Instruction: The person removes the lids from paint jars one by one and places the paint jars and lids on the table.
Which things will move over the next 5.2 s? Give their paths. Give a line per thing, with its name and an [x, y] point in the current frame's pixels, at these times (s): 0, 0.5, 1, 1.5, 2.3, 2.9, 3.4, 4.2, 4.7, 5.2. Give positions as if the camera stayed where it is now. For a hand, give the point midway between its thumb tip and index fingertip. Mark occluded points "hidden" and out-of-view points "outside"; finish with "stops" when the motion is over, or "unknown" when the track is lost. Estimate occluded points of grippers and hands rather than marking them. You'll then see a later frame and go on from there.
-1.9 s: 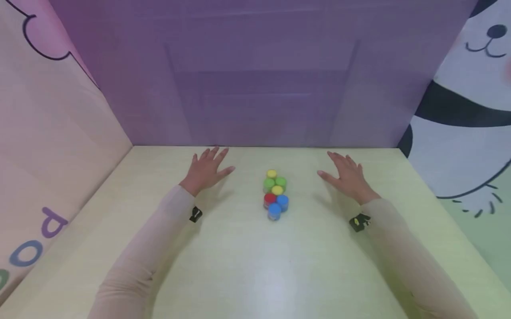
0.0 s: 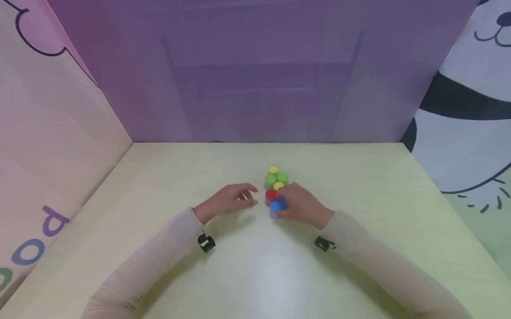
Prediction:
small blue paint jar: [275, 212] [277, 218] [279, 230] stops
round blue jar lid: [276, 206] [278, 212] [280, 225] stops
left hand: [259, 197] [263, 205] [274, 224] [279, 232] [280, 235] stops
right hand: [278, 209] [279, 217] [281, 227] [279, 231] stops

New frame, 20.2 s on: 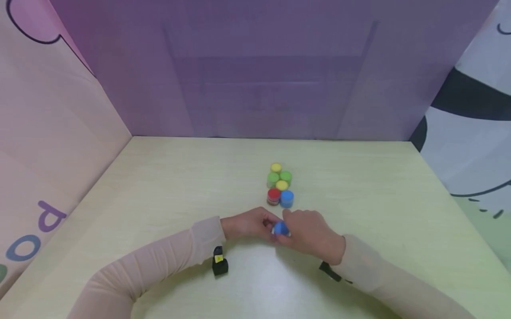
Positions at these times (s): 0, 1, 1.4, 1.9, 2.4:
small blue paint jar: [280, 232] [280, 228] [274, 226] [258, 208] [244, 188]
round blue jar lid: [281, 228] [294, 219] [298, 216] [306, 207] [313, 190]
left hand: [286, 236] [287, 233] [280, 229] [264, 211] [247, 190]
right hand: [283, 233] [295, 225] [301, 221] [308, 210] [316, 195]

